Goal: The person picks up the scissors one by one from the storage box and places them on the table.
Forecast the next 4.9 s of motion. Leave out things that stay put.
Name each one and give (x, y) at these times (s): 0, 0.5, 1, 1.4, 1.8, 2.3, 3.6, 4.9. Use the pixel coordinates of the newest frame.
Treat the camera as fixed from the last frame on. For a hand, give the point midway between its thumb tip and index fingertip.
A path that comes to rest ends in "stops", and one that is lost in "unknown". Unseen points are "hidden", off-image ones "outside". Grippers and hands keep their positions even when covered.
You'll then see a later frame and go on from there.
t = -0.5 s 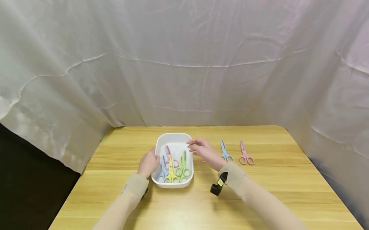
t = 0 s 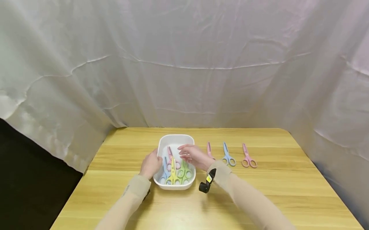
yellow scissors: (174, 174) (174, 174) (174, 174) (174, 174) (174, 174) (174, 174) (171, 173) (171, 160)
right hand: (180, 151) (175, 159) (174, 163) (172, 167) (171, 172) (169, 173) (170, 168) (171, 153)

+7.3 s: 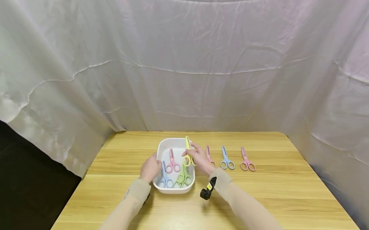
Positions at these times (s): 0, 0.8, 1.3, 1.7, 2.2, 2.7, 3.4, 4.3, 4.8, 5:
yellow scissors: (189, 154) (207, 153) (217, 153) (225, 155) (236, 156) (249, 157) (265, 157) (272, 163) (269, 162) (268, 162)
right hand: (187, 147) (205, 145) (216, 146) (224, 148) (235, 149) (247, 150) (263, 151) (270, 159) (267, 159) (266, 158)

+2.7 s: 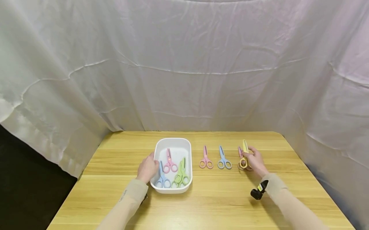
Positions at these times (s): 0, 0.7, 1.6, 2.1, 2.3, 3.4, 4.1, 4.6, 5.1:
yellow scissors: (246, 157) (261, 156) (268, 163) (265, 161) stops
right hand: (244, 150) (260, 151) (267, 158) (263, 158) stops

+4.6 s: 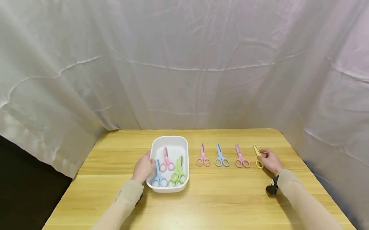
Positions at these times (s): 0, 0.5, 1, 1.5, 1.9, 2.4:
right hand: (260, 154) (261, 154) (260, 154) (263, 150) (254, 142) (222, 136)

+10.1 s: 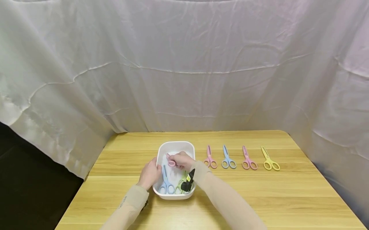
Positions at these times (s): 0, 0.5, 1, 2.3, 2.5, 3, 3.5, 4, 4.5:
pink scissors: (172, 160) (172, 160) (175, 159) (194, 158) (198, 160) (205, 165) (211, 171) (216, 177) (218, 183)
right hand: (171, 161) (170, 158) (173, 157) (192, 156) (195, 159) (202, 165) (209, 171) (214, 179) (216, 185)

